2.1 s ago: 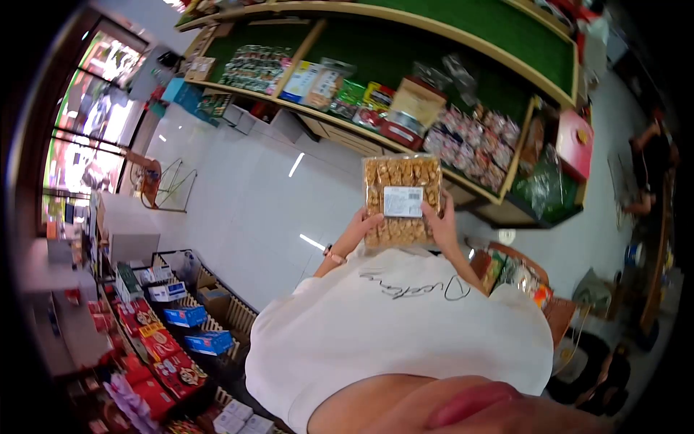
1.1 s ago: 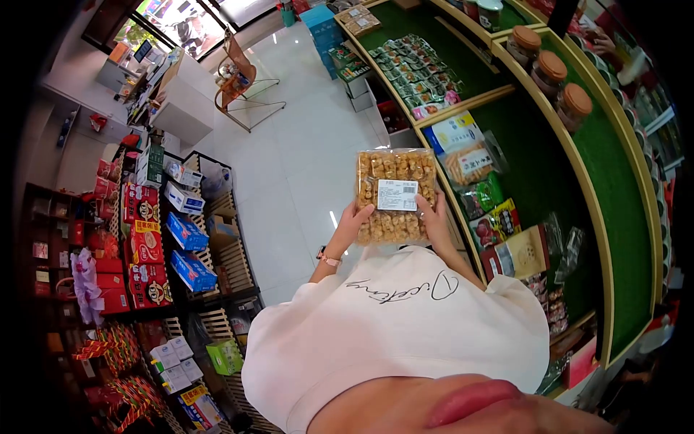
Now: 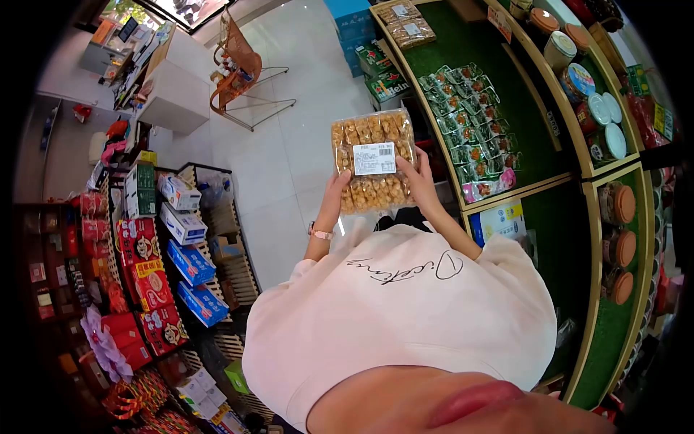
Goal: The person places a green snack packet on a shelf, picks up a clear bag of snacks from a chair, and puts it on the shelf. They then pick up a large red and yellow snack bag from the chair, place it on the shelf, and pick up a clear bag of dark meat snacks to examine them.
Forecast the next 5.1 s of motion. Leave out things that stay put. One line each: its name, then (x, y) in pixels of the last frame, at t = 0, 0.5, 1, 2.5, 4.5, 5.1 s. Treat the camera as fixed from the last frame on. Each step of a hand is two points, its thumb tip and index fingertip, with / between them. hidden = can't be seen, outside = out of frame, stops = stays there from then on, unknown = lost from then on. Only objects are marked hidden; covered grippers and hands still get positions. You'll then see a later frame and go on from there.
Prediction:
clear pack of golden pastry snacks with white label: (374, 161) (404, 60) (430, 2) (441, 21) hidden hidden
left hand: (348, 174)/(356, 171) (383, 97)/(383, 106) (388, 42)/(390, 52) (415, 46)/(418, 43) (422, 247)/(420, 246) (438, 328)/(441, 328)
right hand: (402, 164)/(410, 152) (424, 101)/(429, 103) (426, 53)/(428, 65) (425, 65)/(431, 71) (194, 406)/(193, 420) outside

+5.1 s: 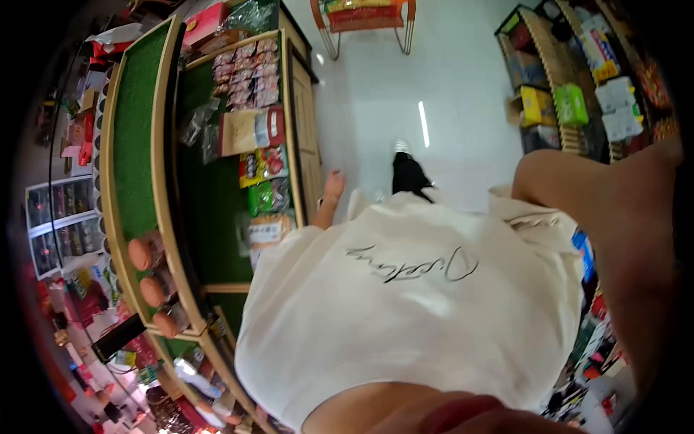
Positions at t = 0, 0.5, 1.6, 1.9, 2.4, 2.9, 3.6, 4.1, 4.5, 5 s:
clear pack of golden pastry snacks with white label: hidden outside outside outside outside outside (324, 16) (362, 71) (328, 160) (357, 232)
left hand: (342, 177)/(338, 171) (328, 117)/(328, 120) outside outside outside outside (337, 7)/(332, 23) (379, 66)/(377, 82) (345, 158)/(346, 170) (377, 233)/(375, 234)

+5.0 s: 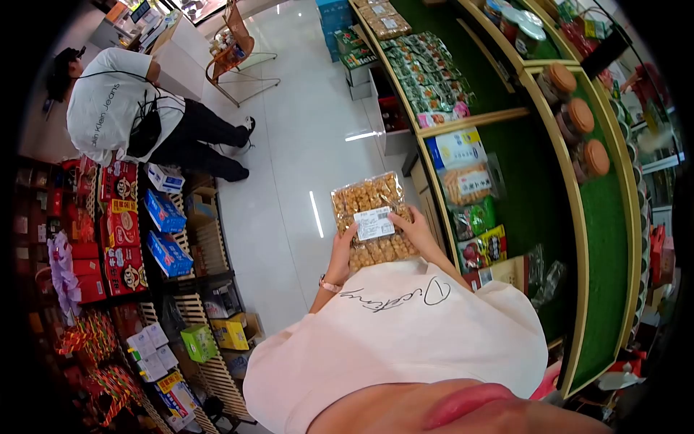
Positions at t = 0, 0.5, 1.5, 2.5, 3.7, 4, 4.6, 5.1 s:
clear pack of golden pastry snacks with white label: (390, 26) (390, 26) (390, 26) (390, 26) (387, 19) (389, 7) (414, 3) (408, 1)
clear pack of golden pastry snacks with white label: (374, 221) (323, 93) (359, 7) outside outside stops
left hand: (355, 225)/(357, 219) (302, 93)/(311, 96) outside/(348, 3) outside (383, 10)/(387, 8) (380, 5)/(385, 5) outside (394, 1)/(396, 0)
right hand: (392, 214)/(398, 206) (336, 83)/(344, 86) (370, 1)/(372, 7) outside (392, 16)/(408, 21) (391, 1)/(399, 2) (416, 7)/(422, 12) (411, 7)/(416, 13)

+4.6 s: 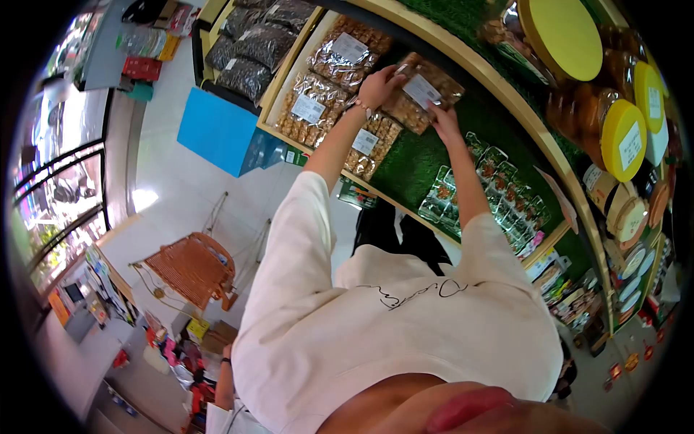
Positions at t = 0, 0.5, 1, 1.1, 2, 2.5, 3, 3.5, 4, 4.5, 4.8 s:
clear pack of golden pastry snacks with white label: (421, 92) (401, 86) (415, 92) stops
left hand: (405, 81)/(396, 72) (384, 115)/(378, 102) (417, 194)/(415, 183) (435, 213)/(434, 203) (465, 398)/(465, 396) (485, 388)/(483, 386) (530, 384)/(529, 382) (526, 380)/(524, 379) (536, 379)/(535, 378) (549, 367)/(549, 365) (554, 355)/(558, 350)
right hand: (432, 101)/(439, 95) (412, 92)/(422, 92) (469, 218)/(464, 211) (485, 253)/(480, 245) (463, 394)/(467, 390) (477, 390)/(479, 385) (513, 394)/(514, 390) (524, 384)/(525, 381) (528, 388)/(529, 384) (533, 376)/(532, 372) (531, 371)/(529, 367)

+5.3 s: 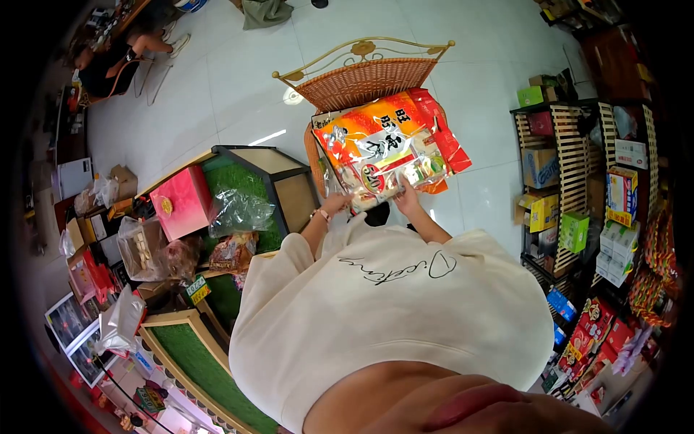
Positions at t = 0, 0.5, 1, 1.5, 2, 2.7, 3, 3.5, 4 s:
large red and yellow rice cracker bag: (387, 149) (414, 154) (443, 144) (456, 190) (477, 290) (490, 337) (467, 336) (420, 372) (411, 394)
left hand: (354, 194)/(347, 204) (330, 182)/(337, 183) (389, 166)/(389, 158) (435, 240)/(426, 230) (499, 343)/(488, 338) (521, 362)/(512, 359) (501, 354)/(495, 349) (454, 392)/(449, 386) (444, 410)/(440, 403)
right hand: (402, 176)/(399, 176) (428, 175)/(436, 168) (507, 187)/(502, 167) (519, 184)/(504, 171) (536, 238)/(514, 233) (499, 329)/(484, 317) (446, 331)/(446, 321) (387, 374)/(390, 362) (380, 408)/(379, 395)

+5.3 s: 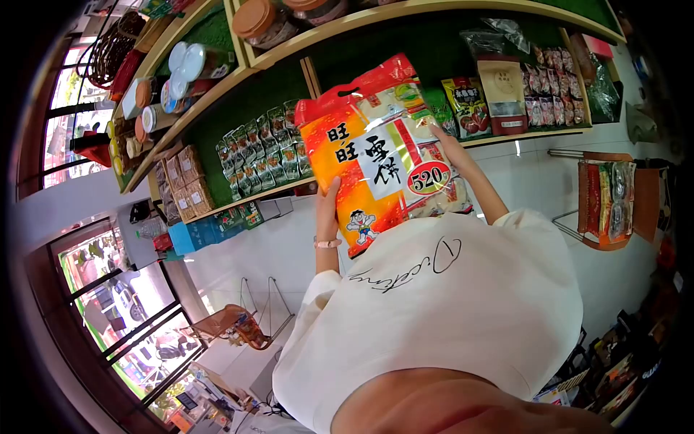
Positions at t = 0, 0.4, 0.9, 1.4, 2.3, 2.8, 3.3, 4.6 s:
large red and yellow rice cracker bag: (380, 157) (383, 195) (373, 154) (374, 76) (374, 76) (374, 76) hidden hidden
clear bag of dark meat snacks: (619, 219) (619, 219) (619, 219) (619, 219) (619, 219) (619, 219) (619, 219) (648, 232)
left hand: (338, 182)/(337, 176) (309, 182)/(314, 171) (368, 233)/(342, 206) (380, 168)/(382, 157) (443, 149)/(438, 152) (541, 198)/(536, 197) (560, 168)/(555, 169) (619, 218)/(615, 212)
right hand: (433, 130)/(427, 141) (443, 189)/(446, 160) (431, 195)/(451, 153) (438, 115)/(439, 113) (472, 286)/(466, 286) (519, 335)/(514, 329) (540, 320)/(538, 316) (617, 237)/(611, 239)

